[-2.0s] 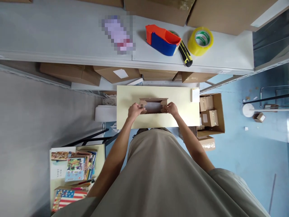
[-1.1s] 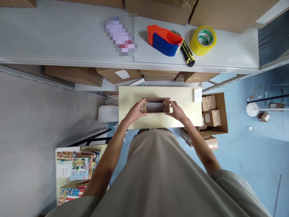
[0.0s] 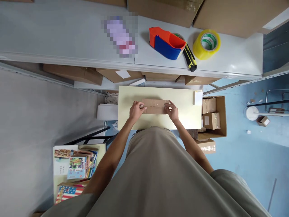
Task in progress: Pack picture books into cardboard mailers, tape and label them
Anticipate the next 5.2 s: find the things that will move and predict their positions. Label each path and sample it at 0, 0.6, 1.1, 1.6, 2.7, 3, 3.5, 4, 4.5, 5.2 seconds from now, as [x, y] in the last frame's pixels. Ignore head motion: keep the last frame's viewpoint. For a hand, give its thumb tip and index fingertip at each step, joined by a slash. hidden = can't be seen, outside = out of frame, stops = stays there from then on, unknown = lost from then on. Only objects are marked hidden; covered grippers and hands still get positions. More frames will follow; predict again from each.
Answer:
orange and blue tape dispenser: [167, 43] [167, 43] [167, 43] [164, 44] [141, 117] [142, 118] [134, 120] [155, 121] [150, 109] [148, 107]
left hand: [145, 108]/[144, 106] [144, 108]/[143, 107] [145, 88]/[150, 87] [150, 85]/[154, 83] [121, 125]/[118, 110] [108, 123]/[110, 109] [115, 120]/[116, 119] [131, 109]/[133, 112] [139, 105]/[138, 108] [143, 109]/[142, 107]
right hand: [166, 106]/[164, 105] [167, 108]/[165, 108] [171, 82]/[170, 73] [163, 57]/[168, 51] [139, 125]/[145, 118] [144, 123]/[142, 120] [141, 127]/[141, 121] [149, 123]/[162, 126] [144, 110]/[157, 114] [140, 109]/[155, 113]

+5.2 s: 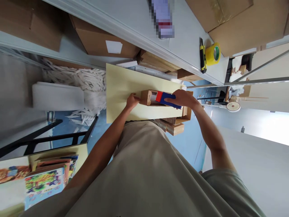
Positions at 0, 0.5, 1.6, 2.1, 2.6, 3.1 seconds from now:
small brown cardboard mailer box: [154, 98] [155, 99] [161, 102] [161, 102] [163, 100] [165, 100]
orange and blue tape dispenser: [169, 99] [168, 102] [176, 104] [188, 101] [186, 96] [178, 97]
left hand: [141, 98]/[139, 96] [156, 110]/[151, 97] [155, 105]/[155, 100] [156, 106]/[154, 100] [159, 106]/[155, 99] [163, 104]/[157, 99]
right hand: [161, 101]/[173, 105] [161, 104]/[171, 106] [172, 106]/[179, 104] [185, 104]/[189, 103] [183, 98]/[186, 96] [178, 98]/[178, 94]

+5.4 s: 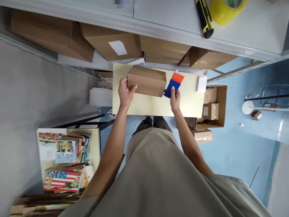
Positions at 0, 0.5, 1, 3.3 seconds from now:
orange and blue tape dispenser: [174, 85] [164, 100] [162, 114] [174, 98]
left hand: [139, 85]/[131, 79] [138, 101]/[133, 94] [151, 117]/[153, 112] unknown
right hand: [173, 88]/[170, 92] [160, 105]/[165, 101] [160, 119]/[161, 114] [171, 102]/[173, 98]

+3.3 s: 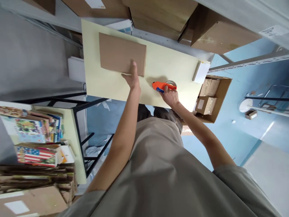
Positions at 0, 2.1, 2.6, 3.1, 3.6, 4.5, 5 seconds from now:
small brown cardboard mailer box: hidden [130, 69] [130, 74] [133, 81] [136, 83] stops
orange and blue tape dispenser: [164, 87] [141, 88] [167, 86] [159, 89] [162, 89] [169, 89] [165, 90]
right hand: [159, 91]/[163, 87] [141, 93]/[136, 93] [166, 91]/[168, 87] [161, 93]/[158, 88] unknown

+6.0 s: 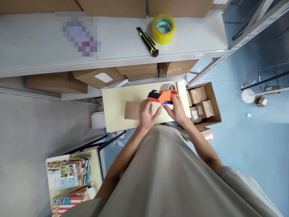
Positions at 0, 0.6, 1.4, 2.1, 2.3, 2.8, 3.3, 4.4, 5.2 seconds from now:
small brown cardboard mailer box: [135, 111] [135, 111] [135, 111] [135, 111] [142, 107] [139, 111] [139, 107] [146, 112] [153, 104]
orange and blue tape dispenser: [163, 96] [153, 103] [148, 96] [121, 39] hidden hidden hidden [123, 36] [123, 36]
left hand: [161, 106]/[157, 100] [152, 114]/[145, 102] [147, 105]/[142, 94] [132, 77]/[129, 72] [138, 106]/[131, 103] [136, 115]/[123, 111] [135, 115]/[124, 110] [140, 112]/[138, 115] [141, 114]/[143, 108]
right hand: [163, 103]/[166, 95] [155, 109]/[152, 105] [152, 102]/[150, 100] [121, 32]/[122, 29] [148, 78]/[146, 76] [156, 120]/[153, 121] [158, 108]/[156, 101] [153, 109]/[156, 112] [167, 111]/[166, 104]

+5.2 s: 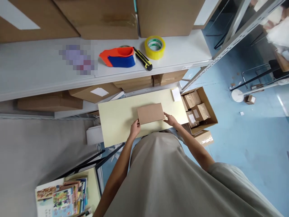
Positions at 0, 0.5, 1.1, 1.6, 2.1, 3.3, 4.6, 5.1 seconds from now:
white shipping label: [176, 95] [176, 95] [176, 93] [181, 100] hidden [175, 100] [172, 103] [168, 109]
left hand: [139, 124]/[141, 118] [154, 116]/[151, 110] [165, 114]/[159, 106] [172, 105]/[173, 98] [178, 104]/[176, 101] [170, 103]/[167, 105] [173, 103]/[171, 106] [169, 109]/[166, 112]
right hand: [165, 119]/[163, 112] [175, 93]/[172, 88] [176, 91]/[174, 90] [184, 105]/[181, 107] [190, 118]/[189, 117] [175, 92]/[176, 93] [173, 102]/[172, 104] [171, 108]/[171, 109]

